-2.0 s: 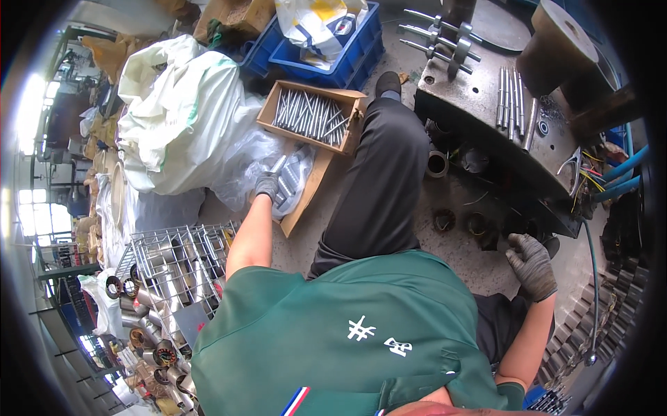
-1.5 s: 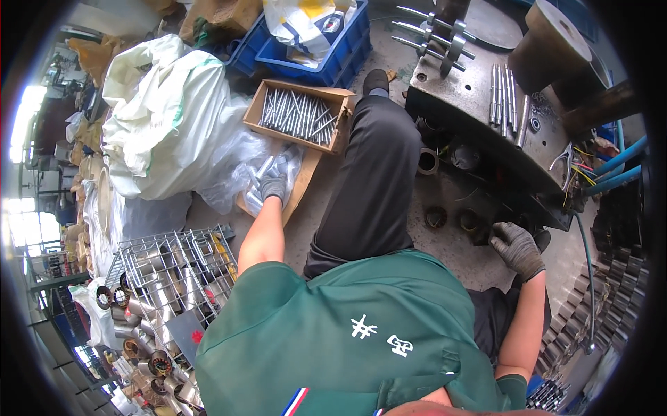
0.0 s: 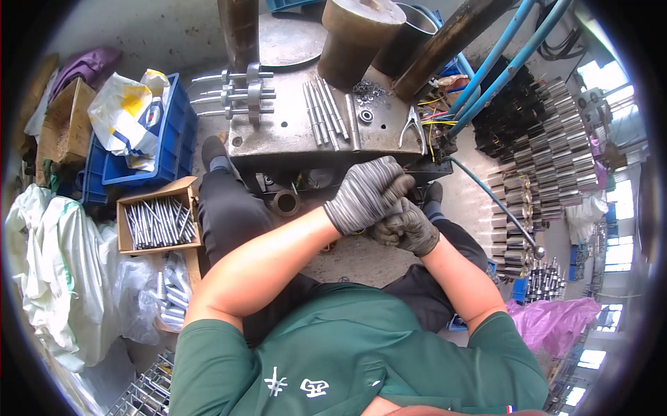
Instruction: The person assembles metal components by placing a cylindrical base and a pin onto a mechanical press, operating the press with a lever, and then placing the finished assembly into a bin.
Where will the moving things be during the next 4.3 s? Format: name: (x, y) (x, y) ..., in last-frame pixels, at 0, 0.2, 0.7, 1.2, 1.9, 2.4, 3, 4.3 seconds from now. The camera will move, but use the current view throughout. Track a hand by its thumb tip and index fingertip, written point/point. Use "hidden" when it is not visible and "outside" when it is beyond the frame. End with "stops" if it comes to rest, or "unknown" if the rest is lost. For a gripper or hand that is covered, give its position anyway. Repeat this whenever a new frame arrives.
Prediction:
stack of ball bearings: hidden hidden (400, 96) (401, 113) stops
translucent plastic sleeve: hidden hidden (403, 93) (430, 90) (386, 189) (345, 185) hidden hidden
left hand: (410, 184)/(400, 185) (404, 178)/(392, 177) (363, 121)/(371, 127) (344, 115)/(369, 130) (375, 170)/(374, 172) (337, 202)/(333, 175) (76, 166)/(87, 164) (309, 131)/(313, 131)
right hand: (393, 227)/(376, 217) (386, 215)/(371, 210) (410, 114)/(405, 105) (445, 92)/(426, 79) (389, 193)/(390, 177) (414, 175)/(396, 162) (412, 206)/(405, 194) (402, 115)/(408, 101)

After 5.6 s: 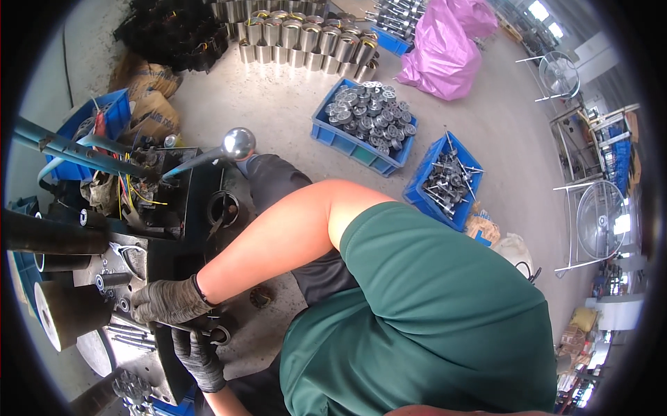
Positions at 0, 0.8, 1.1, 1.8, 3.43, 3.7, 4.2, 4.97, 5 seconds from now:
steel shaft: (175, 326) (343, 144) (405, 143) (410, 136) (412, 140) (386, 163) hidden hidden hidden
round metal rotor core: hidden hidden hidden hidden hidden (386, 165) (315, 182) hidden hidden
left hand: (195, 331)/(187, 313) (229, 331)/(227, 321) (228, 341)/(225, 335) (224, 345)/(222, 341) (243, 319)/(238, 312) (260, 304)/(254, 291) (252, 310)/(238, 280) (273, 262)/(275, 249) (272, 261)/(274, 248)
right hand: (145, 323)/(146, 321) (351, 151)/(335, 141) (407, 147)/(408, 144) (394, 145)/(392, 144) (377, 146)/(382, 143) (373, 152)/(376, 154) (317, 172)/(333, 186) (190, 298)/(193, 300) (191, 297)/(194, 300)

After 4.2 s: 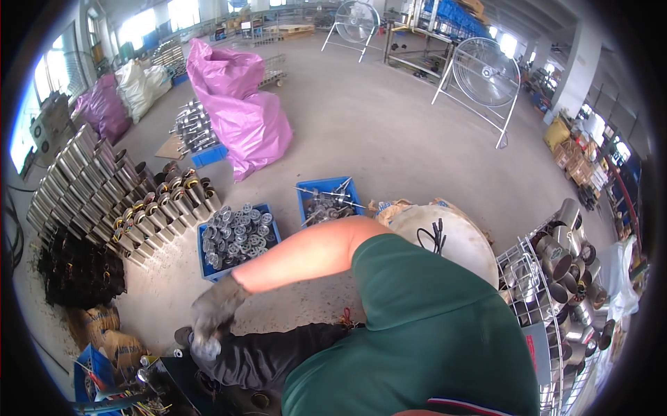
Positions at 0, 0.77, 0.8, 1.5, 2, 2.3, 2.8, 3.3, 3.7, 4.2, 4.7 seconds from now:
round metal rotor core: (206, 348) hidden hidden hidden hidden hidden hidden (196, 414) outside hidden hidden
left hand: outside (240, 398)/(240, 388) (239, 397)/(240, 388) (236, 391)/(238, 383) (239, 392)/(239, 384) (241, 396)/(240, 388) outside outside outside outside outside
right hand: (204, 341)/(221, 339) outside outside outside outside outside outside (211, 414)/(187, 406) outside unknown

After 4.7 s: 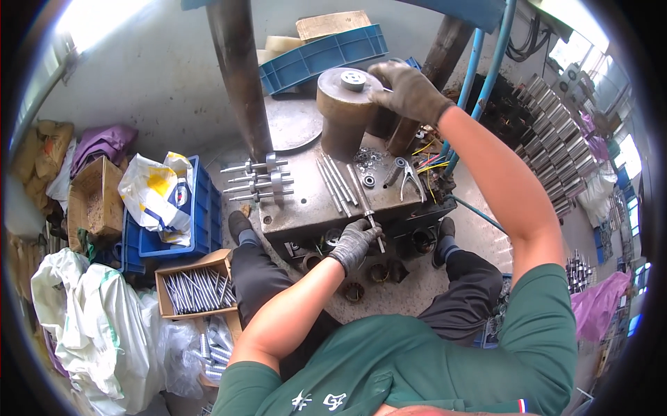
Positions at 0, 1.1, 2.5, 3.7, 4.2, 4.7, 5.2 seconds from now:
steel shaft: (375, 233) (315, 61) (330, 51) (346, 55) (345, 60) stops
small ball bearing: (369, 213) (309, 57) (331, 45) (347, 45) (345, 49) stops
steel pressing tube: (357, 187) (257, 35) (328, 11) (348, 21) (344, 29) stops
blue press lever with ball knob: (484, 215) (546, 185) (508, 216) (487, 229) (486, 228) (501, 194) (482, 233)
left hand: (380, 230)/(379, 228) (315, 51)/(302, 41) (340, 57)/(338, 56) (353, 56)/(346, 56) (350, 57)/(347, 58) (350, 57)/(347, 56) (355, 59)/(350, 57)
right hand: (371, 92)/(374, 73) (516, 130)/(515, 124) (500, 259)/(496, 246) (500, 274)/(502, 271) (503, 273)/(501, 263) (532, 169)/(532, 152) (494, 287)/(494, 282)

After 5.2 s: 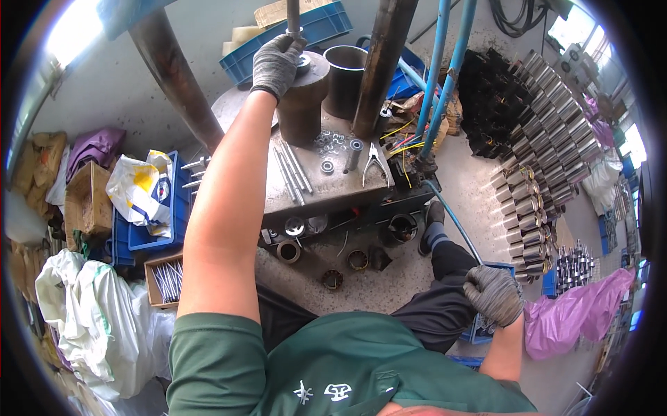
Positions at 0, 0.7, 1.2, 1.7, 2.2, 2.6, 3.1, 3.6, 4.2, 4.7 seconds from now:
steel shaft: (295, 44) hidden hidden hidden hidden hidden (329, 225) (319, 240) (214, 203) (215, 203)
round metal rotor core: (302, 63) (302, 63) (302, 63) (302, 63) (301, 63) (315, 144) (330, 227) (325, 264) (231, 200) (230, 197)
steel pressing tube: (293, 15) (294, 19) (293, 22) (293, 24) (289, 19) (315, 57) (310, 172) stops
blue press lever with ball knob: (456, 224) (458, 221) (459, 217) (460, 218) (472, 158) (471, 158) (478, 212) stops
left hand: (303, 41)/(301, 40) (299, 36)/(297, 37) (299, 38)/(296, 39) (298, 38)/(296, 41) (297, 39)/(298, 36) (314, 79)/(308, 55) (317, 194)/(327, 202) (318, 229)/(328, 233) (204, 197)/(215, 200) (245, 189)/(223, 191)
right hand: (470, 286)/(472, 280) (475, 283)/(476, 278) (480, 273)/(477, 266) (481, 276)/(477, 267) (507, 96)/(509, 79) (502, 97)/(504, 84) (458, 276)/(464, 266) (385, 266)/(381, 258) (391, 259)/(387, 249) (378, 228)/(372, 216)

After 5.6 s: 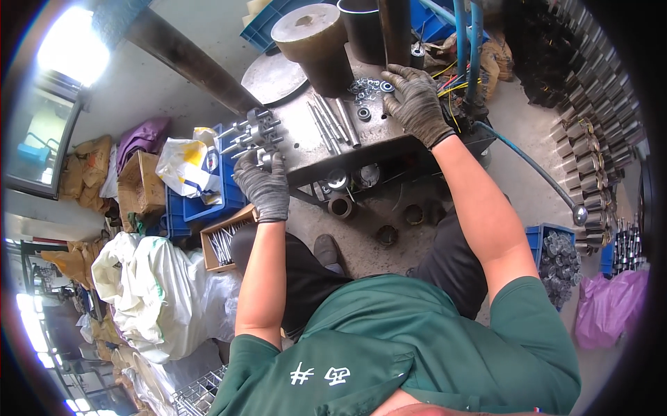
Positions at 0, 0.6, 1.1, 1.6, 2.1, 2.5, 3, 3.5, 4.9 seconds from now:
steel shaft: (318, 129) (318, 129) (328, 155) (393, 167) (390, 163) (386, 164) (395, 109) (397, 112) (417, 117)
small ball bearing: (387, 86) (385, 87) (388, 119) (375, 136) (375, 140) (367, 154) (389, 102) (390, 102) (428, 94)
left hand: (277, 156)/(254, 151) (337, 163)/(328, 153) (323, 152)/(335, 145) (391, 194)/(399, 183) (388, 189)/(394, 178) (384, 192)/(388, 179) (389, 178)/(389, 168) (350, 175)/(352, 180) (319, 40)/(302, 14)
right hand: (389, 94)/(385, 76) (391, 98)/(387, 87) (401, 124)/(394, 110) (392, 137)/(382, 127) (390, 133)/(378, 130) (379, 147)/(367, 144) (406, 96)/(395, 76) (390, 108)/(383, 99) (416, 108)/(407, 101)

